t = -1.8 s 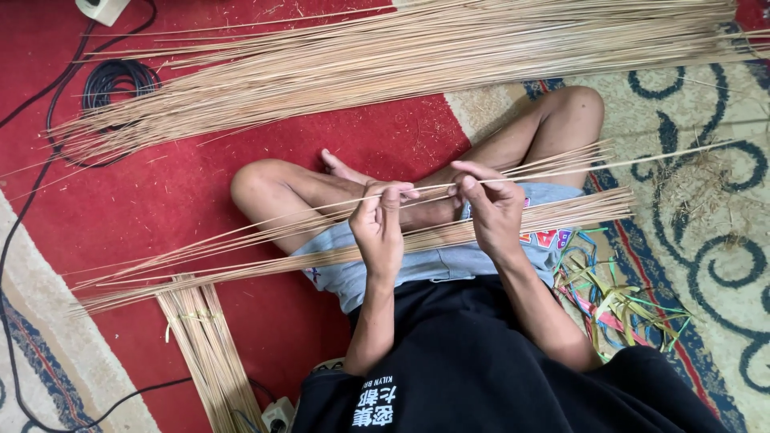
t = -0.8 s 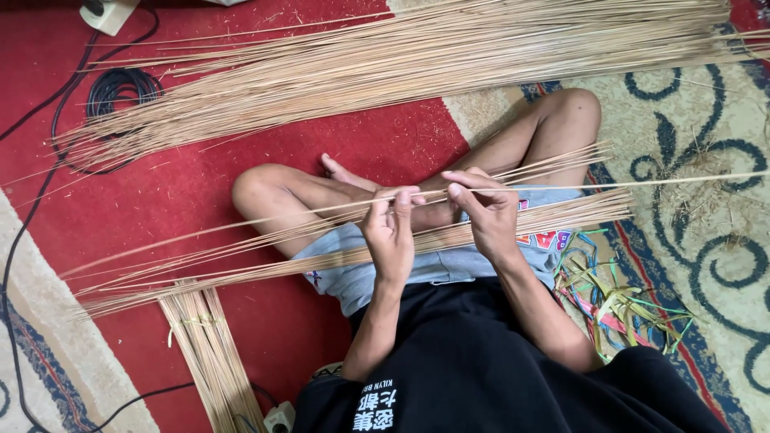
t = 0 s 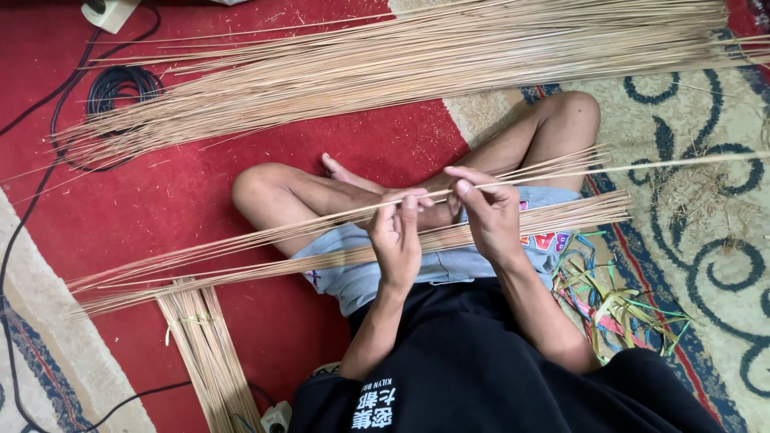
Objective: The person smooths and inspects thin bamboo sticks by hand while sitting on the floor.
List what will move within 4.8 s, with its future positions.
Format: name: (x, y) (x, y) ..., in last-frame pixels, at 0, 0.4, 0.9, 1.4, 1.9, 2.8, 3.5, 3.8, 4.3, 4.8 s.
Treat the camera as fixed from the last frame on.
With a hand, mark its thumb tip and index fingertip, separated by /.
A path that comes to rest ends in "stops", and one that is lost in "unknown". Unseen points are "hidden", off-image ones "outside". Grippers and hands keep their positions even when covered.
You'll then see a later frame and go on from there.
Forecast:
thin bamboo stick: (431, 194) (431, 193) (432, 196) (428, 200) (428, 195) (405, 198) (391, 197) (363, 202) (342, 203) (307, 215)
left hand: (412, 194)/(427, 189) (405, 195)/(423, 193) (396, 197)/(414, 197) (400, 199)/(417, 206) (388, 196)/(413, 194) (392, 195)/(408, 193) (374, 193)/(395, 194) (391, 190)/(407, 190) (401, 189)/(418, 188) (396, 190)/(414, 188)
right hand: (457, 186)/(448, 173) (453, 187)/(445, 175) (448, 191)/(440, 183) (443, 198)/(440, 196) (462, 187)/(457, 170) (473, 182)/(463, 177) (469, 186)/(459, 181) (473, 174)/(460, 174) (459, 185)/(456, 172) (480, 172)/(469, 162)

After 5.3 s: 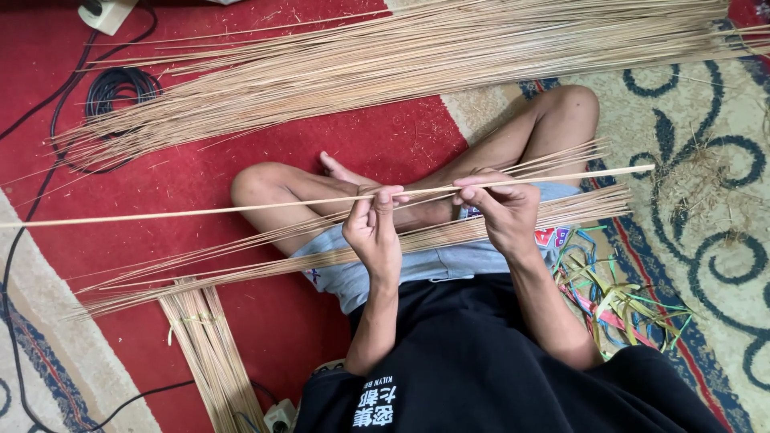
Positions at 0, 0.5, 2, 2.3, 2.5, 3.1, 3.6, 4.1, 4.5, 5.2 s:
thin bamboo stick: (301, 203) (307, 221) (310, 222) (316, 217) (322, 225) (317, 219) (319, 217) (312, 214) (311, 214) (306, 224)
left hand: (384, 189)/(404, 189) (402, 192)/(420, 195) (397, 196)/(417, 197) (392, 196)/(414, 196) (392, 195)/(414, 192) (376, 196)/(396, 191) (381, 195)/(402, 193) (390, 193)/(411, 191) (376, 194)/(398, 192) (391, 195)/(411, 193)
right hand: (459, 190)/(457, 182) (466, 180)/(455, 188) (452, 185)/(446, 195) (447, 185)/(441, 191) (448, 178)/(436, 187) (479, 177)/(467, 189) (464, 177)/(459, 172) (450, 185)/(447, 177) (435, 205)/(437, 188) (485, 161)/(453, 188)

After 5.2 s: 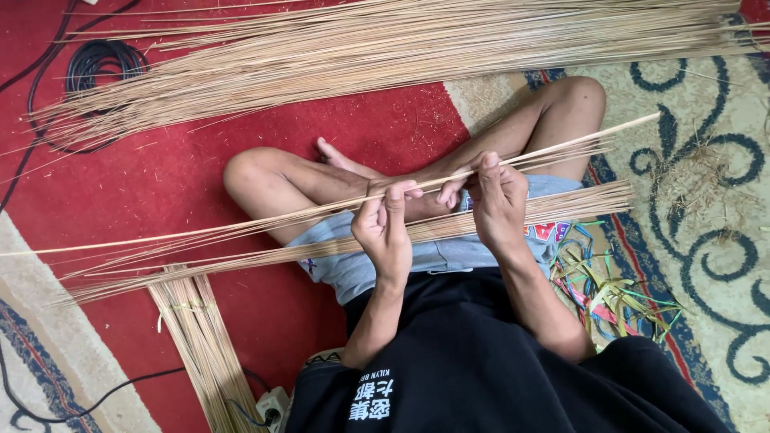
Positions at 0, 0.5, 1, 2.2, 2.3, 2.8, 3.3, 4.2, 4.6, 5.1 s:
thin bamboo stick: (307, 213) (301, 198) (305, 195) (279, 188) (280, 188) (261, 216) (262, 221) (279, 216) (279, 218) (280, 226)
left hand: (397, 186)/(418, 184) (377, 183)/(398, 183) (378, 183)/(398, 185) (350, 185)/(370, 185) (352, 184)/(372, 184) (367, 189)/(390, 192) (375, 190)/(397, 191) (370, 185)/(388, 182) (373, 184)/(390, 184) (379, 187)/(399, 186)
right hand: (494, 153)/(459, 180) (451, 192)/(454, 164) (448, 186)/(445, 186) (469, 180)/(466, 185) (484, 161)/(474, 178) (479, 164)/(441, 169) (450, 181)/(442, 182) (478, 158)/(468, 165) (442, 182)/(443, 156) (453, 171)/(450, 174)

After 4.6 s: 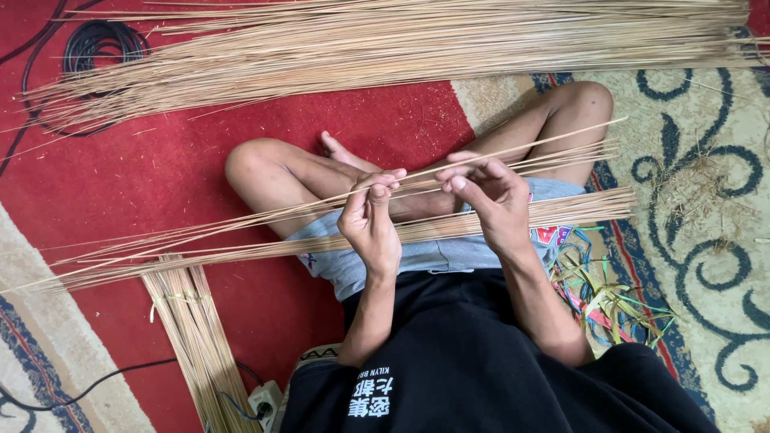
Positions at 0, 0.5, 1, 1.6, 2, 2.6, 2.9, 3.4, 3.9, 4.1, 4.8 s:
thin bamboo stick: (283, 210) (284, 219) (278, 210) (268, 211) (257, 213) (267, 209) (268, 212) (271, 206) (275, 200) (276, 202) (253, 197)
left hand: (381, 180)/(399, 181) (388, 183)/(408, 183) (374, 182)/(394, 183) (352, 183)/(370, 180) (333, 183)/(351, 178) (344, 181)/(362, 176) (351, 181)/(369, 177) (345, 181)/(362, 176) (370, 182)/(382, 175) (389, 181)/(394, 175) (397, 180)/(396, 172)
right hand: (449, 181)/(451, 154) (460, 170)/(456, 173) (485, 167)/(481, 168) (538, 151)/(533, 154) (605, 149)/(597, 155) (437, 182)/(438, 143) (452, 161)/(446, 164) (494, 151)/(489, 156) (442, 170)/(435, 165) (451, 166)/(439, 166) (470, 165)/(461, 166)

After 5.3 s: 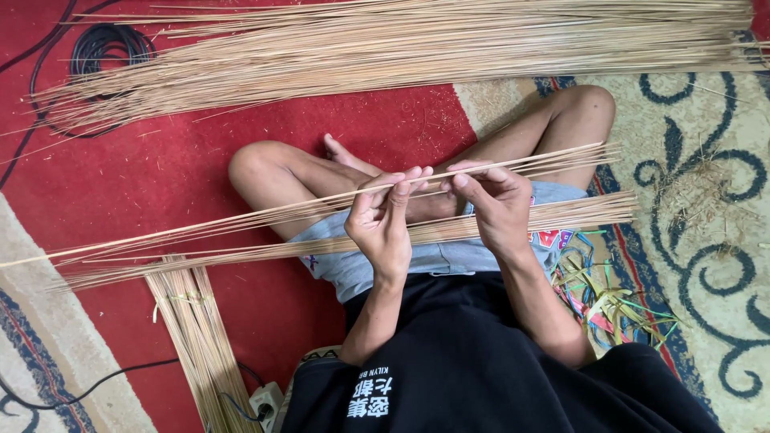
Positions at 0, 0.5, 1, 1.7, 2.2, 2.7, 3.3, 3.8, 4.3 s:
thin bamboo stick: (247, 215) (235, 213) (242, 247) (244, 210) (233, 220) (219, 218) (220, 244) (230, 256) (240, 249)
left hand: (403, 182)/(404, 176) (386, 182)/(386, 178) (401, 183)/(403, 181) (389, 181)/(389, 179) (400, 180)/(404, 178) (375, 180)/(378, 176) (399, 180)/(403, 178) (403, 181)/(409, 183) (394, 181)/(398, 180)
right hand: (454, 177)/(451, 167) (456, 183)/(455, 161) (451, 172)/(449, 175) (444, 192)/(448, 180) (461, 171)/(454, 181) (470, 165)/(464, 166) (451, 164)/(441, 173) (460, 162)/(447, 175) (470, 161)/(457, 169)

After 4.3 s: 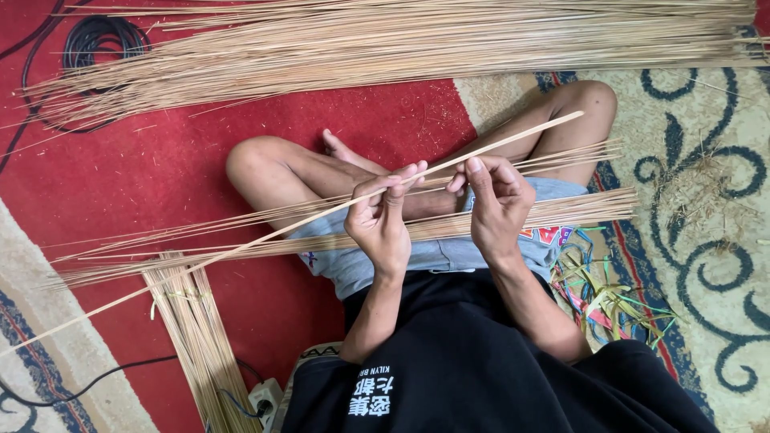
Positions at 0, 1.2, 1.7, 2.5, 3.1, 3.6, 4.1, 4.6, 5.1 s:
thin bamboo stick: (238, 248) (198, 230) (199, 206) (204, 236) (201, 237) (205, 239) (202, 235) stops
left hand: (395, 180)/(399, 178) (388, 178)/(390, 174) (393, 182)/(397, 175) (382, 185)/(390, 180) (376, 185)/(384, 180) (383, 184)/(388, 179) (378, 185)/(386, 178) stops
right hand: (472, 159)/(458, 167) (449, 173)/(455, 165) (449, 178)/(455, 171) (490, 159)/(471, 169) (495, 163)/(484, 160) (498, 162)/(494, 164) (480, 174)/(478, 177) (456, 192)/(453, 195) (424, 225)/(425, 231)

